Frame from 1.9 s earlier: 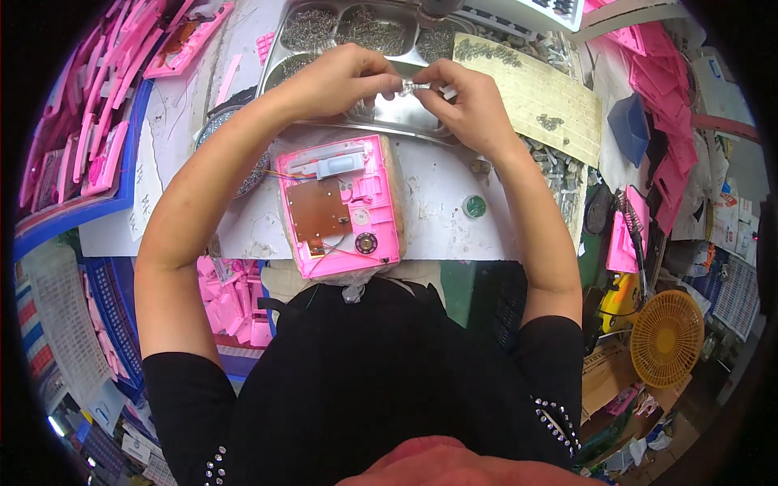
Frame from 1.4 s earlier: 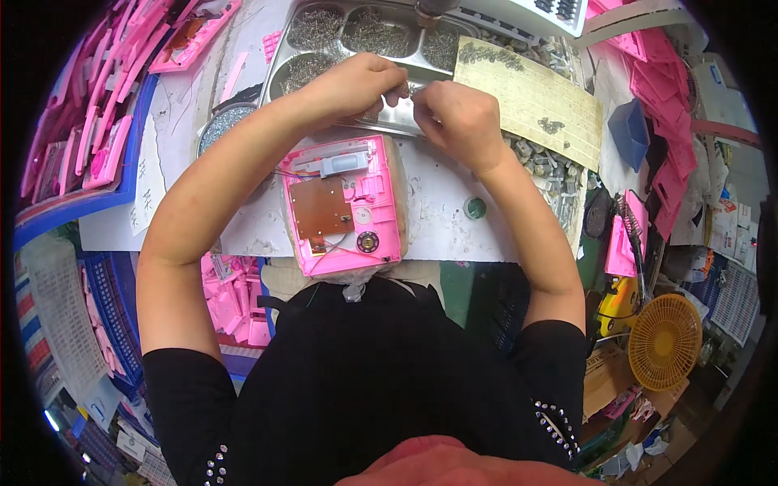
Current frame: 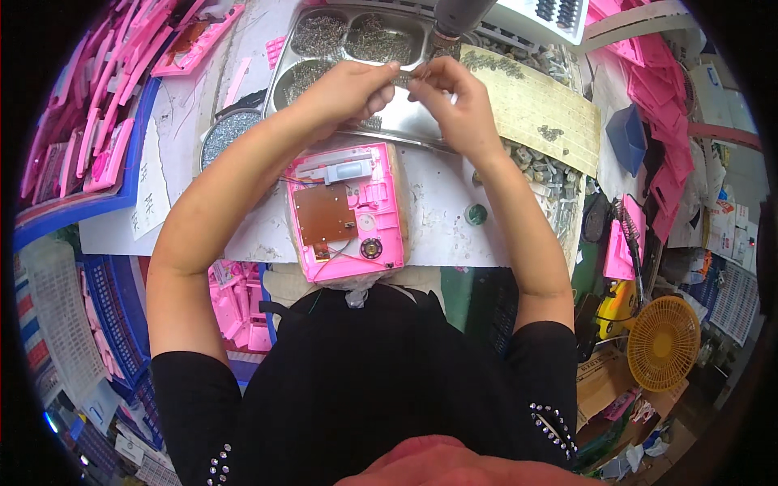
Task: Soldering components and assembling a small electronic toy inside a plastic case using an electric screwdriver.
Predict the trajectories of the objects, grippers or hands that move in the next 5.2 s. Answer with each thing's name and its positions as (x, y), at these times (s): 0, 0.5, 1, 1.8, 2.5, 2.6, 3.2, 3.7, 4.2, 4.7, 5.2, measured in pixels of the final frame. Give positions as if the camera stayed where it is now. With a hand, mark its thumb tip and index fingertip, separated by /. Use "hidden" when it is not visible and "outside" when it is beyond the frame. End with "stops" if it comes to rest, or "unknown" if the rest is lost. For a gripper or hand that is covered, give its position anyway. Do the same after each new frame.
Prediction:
tangled small metal springs: (405, 78) (411, 91) (417, 93) (416, 98) (422, 104) (420, 115) (417, 110) (416, 112) (415, 115) (413, 117) (411, 126)
left hand: (401, 70)/(388, 98) (398, 96)/(393, 87) (391, 82)/(384, 105) (409, 91)/(409, 124) (414, 113)/(401, 123) (412, 118)/(400, 117) (400, 117)/(399, 122) (400, 120)/(403, 116) (403, 122)/(407, 117) (402, 124)/(406, 119) (401, 131)/(406, 127)
right hand: (410, 85)/(413, 81) (424, 96)/(424, 103) (420, 89)/(418, 95) (421, 93)/(412, 106) (436, 93)/(424, 92) (426, 98)/(417, 115) (431, 95)/(432, 130) (430, 101)/(426, 129) (429, 107)/(422, 126) (423, 118)/(417, 125) (424, 122)/(416, 131)

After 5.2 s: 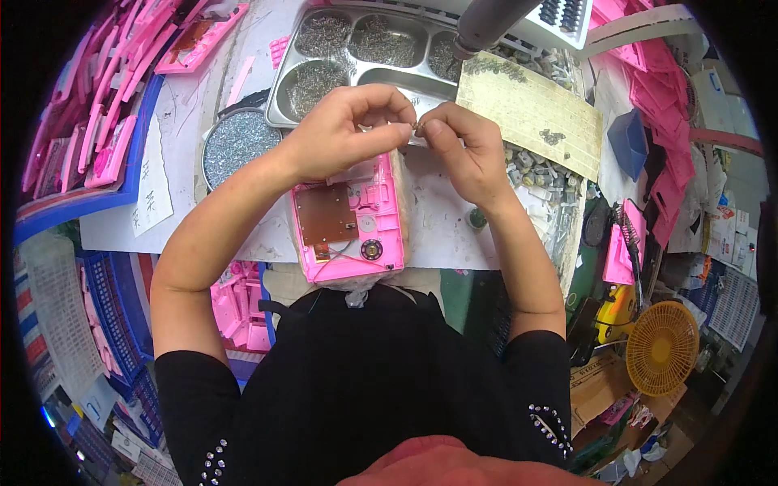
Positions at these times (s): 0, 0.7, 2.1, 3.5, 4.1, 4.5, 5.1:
tangled small metal springs: (415, 128) (416, 146) (407, 156) (403, 149) (403, 153) (404, 147) (395, 163)
left hand: (404, 132)/(409, 129) (404, 149)/(402, 154) (392, 162)/(398, 157) (388, 158)/(389, 148) (391, 160)/(387, 151) (395, 161)/(390, 152) (390, 150)/(389, 168)
right hand: (427, 124)/(419, 133) (428, 135)/(425, 159) (413, 167)/(420, 158) (422, 142)/(417, 170) (422, 135)/(416, 170) (414, 132)/(406, 159) (401, 156)/(404, 174)

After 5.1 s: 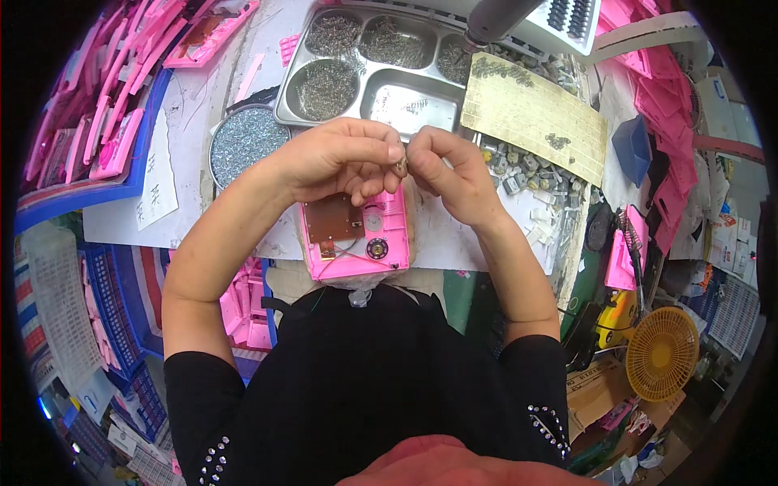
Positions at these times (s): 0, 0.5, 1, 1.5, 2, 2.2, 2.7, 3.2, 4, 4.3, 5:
left hand: (398, 149)/(397, 168) (400, 161)/(400, 164) (401, 172)/(400, 161) (399, 176)/(401, 160) (396, 170)/(397, 152) (399, 171)/(399, 154) (394, 175)/(399, 159) (397, 176)/(396, 158) (399, 178)/(397, 160) (399, 177)/(398, 159) (395, 171)/(397, 155)
right hand: (408, 156)/(411, 174) (411, 163)/(413, 162) (424, 146)/(411, 178) (427, 132)/(423, 186) (418, 156)/(413, 160) (417, 165)/(416, 160) (417, 158)/(413, 171) (420, 153)/(414, 174) (408, 159)/(404, 168) (412, 162)/(408, 171) (423, 147)/(410, 175)

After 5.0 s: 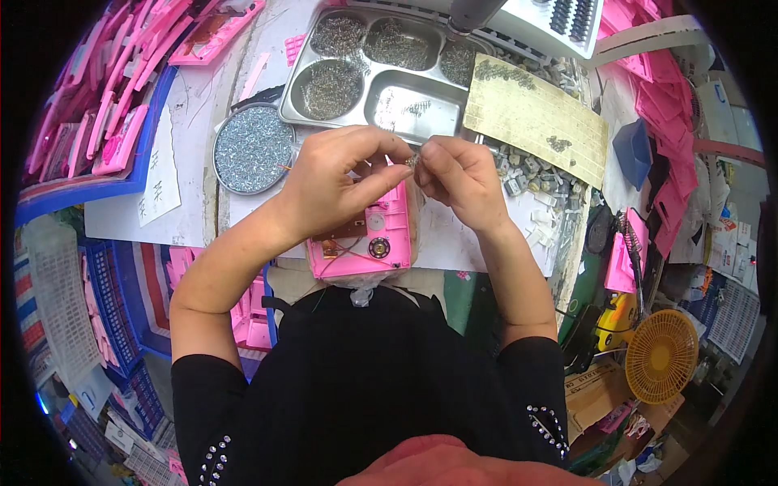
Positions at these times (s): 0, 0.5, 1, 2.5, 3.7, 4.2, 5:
stained pale yellow sheet: (537, 115) (537, 115) (537, 115) (537, 115) (555, 119) stops
left hand: (399, 171)/(401, 155) (396, 166)/(400, 165) (395, 159)/(399, 159) (404, 167)/(406, 159) (335, 73)/(320, 82) (291, 66)/(292, 67) (420, 119)/(414, 106)
right hand: (426, 147)/(414, 175) (423, 155)/(421, 179) (418, 158)/(418, 180) (423, 168)/(420, 179) (466, 140)/(478, 130) (403, 111)/(410, 105) (431, 108)/(429, 118)

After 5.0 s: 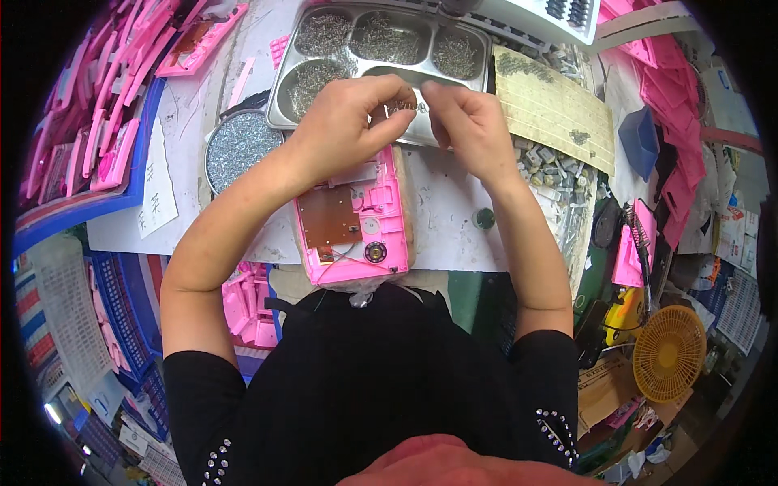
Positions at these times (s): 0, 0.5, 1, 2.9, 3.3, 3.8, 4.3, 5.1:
small coiled metal spring: (410, 106) (412, 113) (406, 112) (411, 114) (415, 115) (425, 113) (421, 100) (421, 103)
left hand: (410, 118)/(404, 104) (406, 116)/(407, 126) (396, 113)/(409, 118) (398, 104)/(403, 131) (406, 110)/(408, 132) (411, 105)/(404, 133) (427, 84)/(388, 124) (417, 105)/(411, 96)
right hand: (423, 104)/(422, 115) (432, 106)/(441, 93) (420, 117)/(426, 116) (422, 120)/(423, 110) (423, 106)/(423, 130) (425, 121)/(431, 111) (453, 130)/(449, 125) (436, 126)/(437, 97)

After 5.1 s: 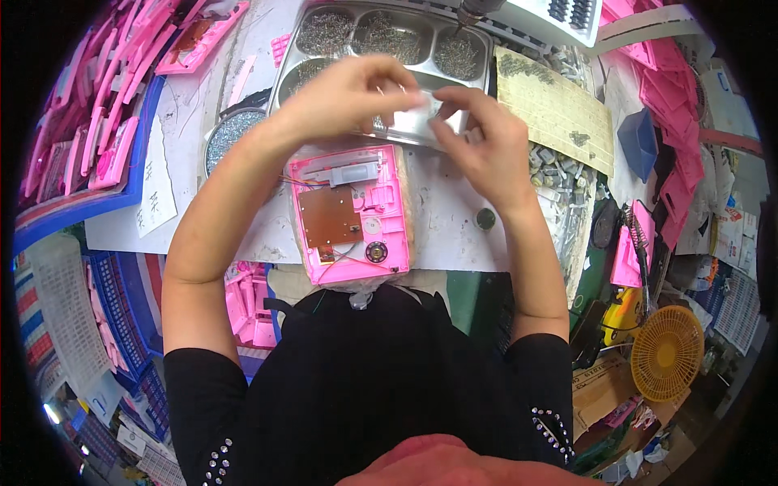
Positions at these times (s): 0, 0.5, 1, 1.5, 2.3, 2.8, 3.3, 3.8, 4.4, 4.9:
small coiled metal spring: (421, 102) (408, 226) (385, 231) (372, 226) (354, 219) (356, 222) (361, 224) hidden hidden hidden
small white plastic piece: hidden hidden hidden (450, 250) (394, 224) (378, 226) (383, 224) hidden hidden hidden
small silver motor: hidden hidden (488, 181) (488, 181) (488, 181) (488, 181) (489, 177) (456, 244) (518, 237) (531, 219)
left hand: (417, 104)/(411, 96) (394, 229)/(407, 223) (374, 237)/(387, 229) (391, 235)/(389, 209) (339, 222)/(336, 218) (352, 221)/(343, 219) (355, 226)/(347, 220) (445, 243)/(427, 229) (559, 123)/(558, 116) (564, 130)/(557, 123)
right hand: (436, 126)/(437, 97) (453, 181)/(424, 148) (387, 219)/(382, 195) (454, 260)/(456, 239) (418, 235)/(405, 217) (402, 232)/(393, 218) (494, 189)/(497, 172) (438, 259)/(436, 222) (496, 254)/(510, 215) (515, 230)/(526, 205)

